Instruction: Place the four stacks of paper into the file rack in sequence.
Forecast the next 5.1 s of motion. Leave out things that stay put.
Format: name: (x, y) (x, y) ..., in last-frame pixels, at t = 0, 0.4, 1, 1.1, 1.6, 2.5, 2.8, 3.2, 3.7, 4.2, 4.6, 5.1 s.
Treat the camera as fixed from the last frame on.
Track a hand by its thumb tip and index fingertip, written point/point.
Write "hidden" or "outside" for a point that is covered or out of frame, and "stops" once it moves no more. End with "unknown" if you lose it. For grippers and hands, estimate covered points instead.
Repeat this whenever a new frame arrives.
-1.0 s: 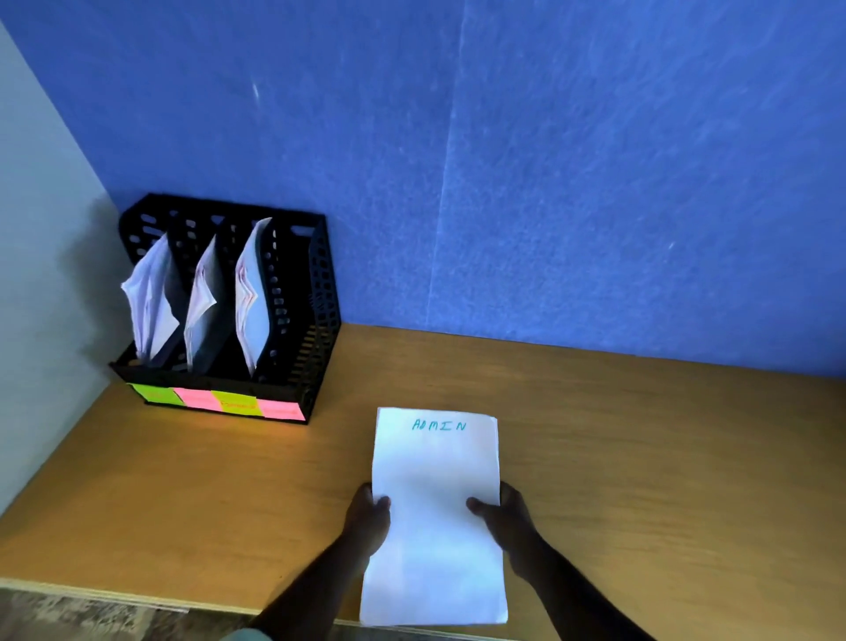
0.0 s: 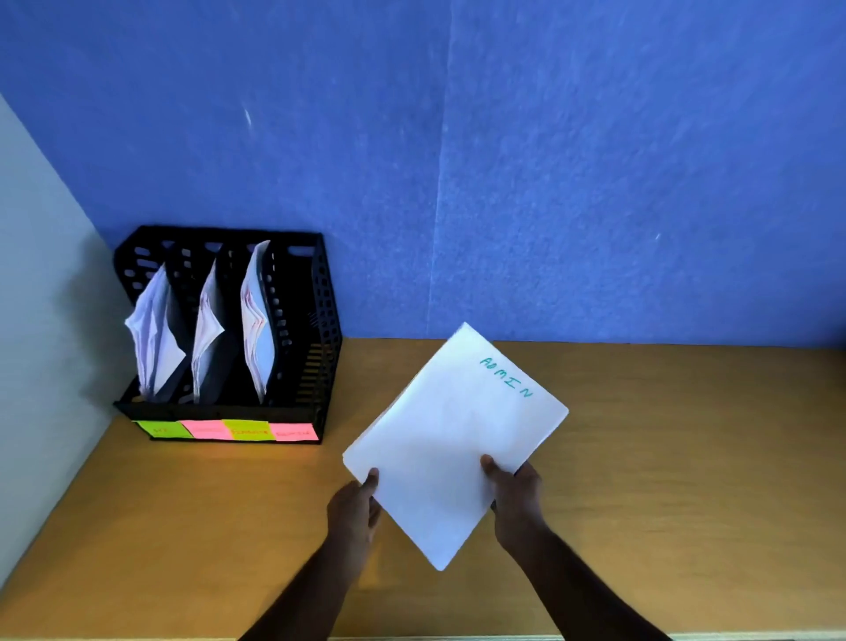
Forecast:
white paper stack labeled ADMIN: (453, 443) (416, 455) (422, 451) (422, 461) (434, 478) (416, 425) (414, 457) (418, 461) (414, 463) (429, 446) (403, 432) (355, 336)
left hand: (383, 476)/(378, 481) (344, 454)/(346, 446) (357, 468)/(358, 456) (349, 461)/(349, 455) (358, 484)/(366, 486) (352, 452)/(333, 431) (332, 472)/(321, 459) (333, 454)/(323, 451) (333, 458)/(348, 456) (342, 457)/(354, 457) (326, 459)/(334, 455) (301, 414)/(300, 420)
right hand: (480, 463)/(482, 451) (499, 457)/(500, 437) (483, 484)/(482, 470) (491, 474)/(491, 468) (506, 467)/(507, 449) (482, 465)/(485, 447) (477, 487)/(480, 473) (487, 473)/(486, 468) (488, 445)/(480, 441) (500, 426)/(495, 419) (472, 406)/(461, 388) (411, 309)/(407, 315)

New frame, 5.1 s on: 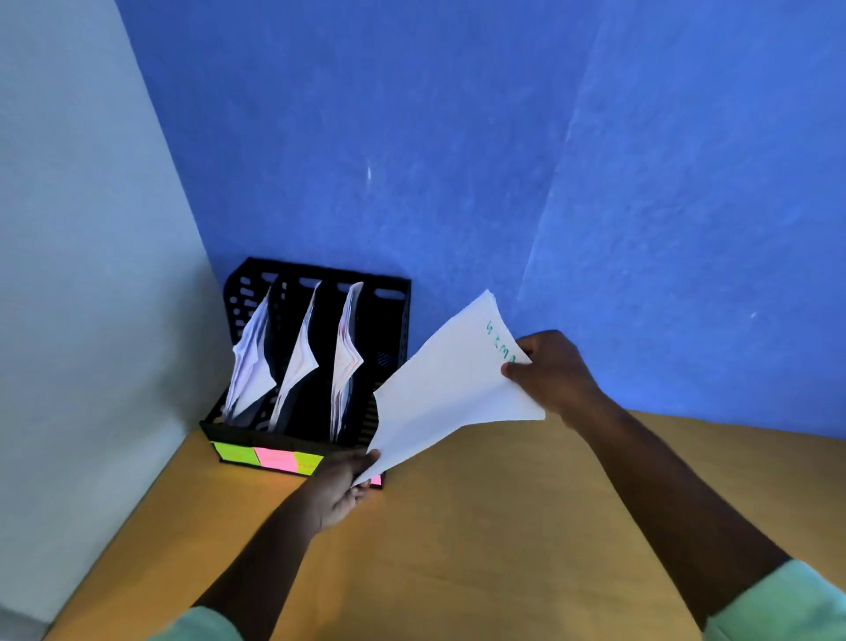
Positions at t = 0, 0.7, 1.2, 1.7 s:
white paper stack labeled ADMIN: (447, 386) (387, 327) (373, 351) (379, 367)
left hand: (380, 457)/(379, 463) (344, 439)/(348, 451) (332, 433)/(338, 456) (333, 435)/(340, 460)
right hand: (512, 367)/(507, 372) (423, 304)/(413, 302) (400, 339)/(404, 319) (383, 338)/(417, 315)

